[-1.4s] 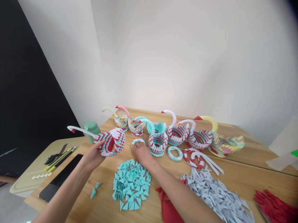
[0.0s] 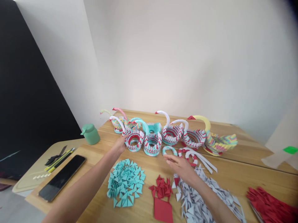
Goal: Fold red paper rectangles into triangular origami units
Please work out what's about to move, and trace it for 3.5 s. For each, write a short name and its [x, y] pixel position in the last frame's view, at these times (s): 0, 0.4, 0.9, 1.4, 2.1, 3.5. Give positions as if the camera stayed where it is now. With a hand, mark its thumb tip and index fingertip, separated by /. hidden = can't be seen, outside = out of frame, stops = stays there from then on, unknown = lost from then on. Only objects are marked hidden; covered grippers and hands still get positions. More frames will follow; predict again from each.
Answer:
right hand: [167, 161]/[163, 157] [167, 155]/[164, 149] [163, 151]/[163, 143] [168, 156]/[165, 148] [173, 162]/[170, 152] [157, 151]/[159, 139]

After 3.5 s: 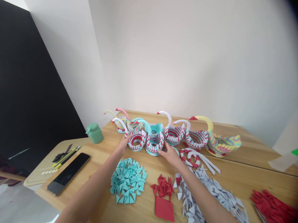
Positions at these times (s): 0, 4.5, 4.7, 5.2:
left hand: [132, 134]/[132, 133] [151, 165]/[152, 156] [170, 177]/[174, 167] [164, 173]/[167, 172]
right hand: [159, 150]/[160, 139] outside [180, 212]/[178, 217] [180, 181]/[174, 179]

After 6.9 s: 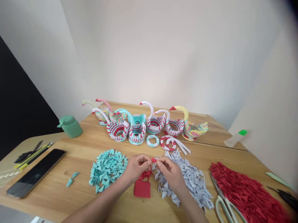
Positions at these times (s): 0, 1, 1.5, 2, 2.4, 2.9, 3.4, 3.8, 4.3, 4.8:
left hand: [153, 161]/[150, 166] [154, 164]/[153, 165] [153, 166]/[153, 163] [151, 164]/[154, 165] [151, 163]/[154, 165] [151, 164]/[154, 166] [153, 167]/[158, 164] [152, 167]/[159, 159] [149, 164]/[152, 152] [149, 166]/[154, 154]
right hand: [157, 162]/[156, 165] [156, 163]/[155, 163] [156, 163]/[154, 161] [155, 165]/[152, 158] [156, 164]/[152, 161] [156, 164]/[153, 163] [157, 164]/[155, 163] [156, 166]/[155, 161] [156, 164]/[152, 160] [156, 166]/[153, 167]

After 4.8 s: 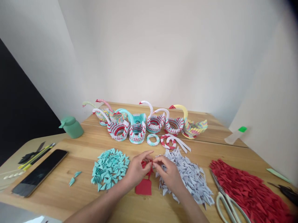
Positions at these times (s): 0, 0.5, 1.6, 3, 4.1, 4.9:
left hand: [148, 163]/[152, 151] [150, 164]/[152, 151] [151, 161]/[154, 162] [150, 159]/[150, 161] [150, 160]/[150, 165] [152, 161]/[150, 164]
right hand: [154, 163]/[152, 164] [155, 162]/[153, 159] [153, 163]/[150, 155] [152, 159]/[151, 160] stops

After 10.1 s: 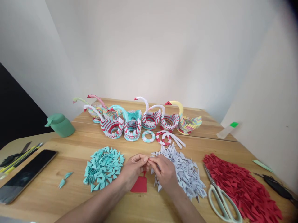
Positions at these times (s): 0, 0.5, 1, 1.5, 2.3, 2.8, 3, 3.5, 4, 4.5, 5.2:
white-handled scissors: [216, 187] [216, 187] [216, 187] [218, 192] [168, 189] [167, 188] [168, 191] [167, 189] [167, 189] [162, 187] [163, 185]
left hand: [148, 158]/[148, 162] [146, 156]/[148, 160] [145, 156]/[146, 156] [146, 158]/[147, 156] [147, 158]/[149, 159] [151, 161]/[153, 162] [147, 156]/[149, 157] [147, 157]/[150, 160] [147, 157]/[150, 159] [144, 153]/[147, 155] [149, 158]/[151, 159]
right hand: [152, 161]/[149, 162] [153, 160]/[150, 161] [158, 167]/[151, 162] [222, 205]/[220, 195] [177, 206]/[169, 190] [175, 199]/[167, 182] [174, 203]/[166, 186] [173, 199]/[165, 184] [172, 199]/[165, 184] [169, 196]/[161, 180] [170, 194]/[163, 179]

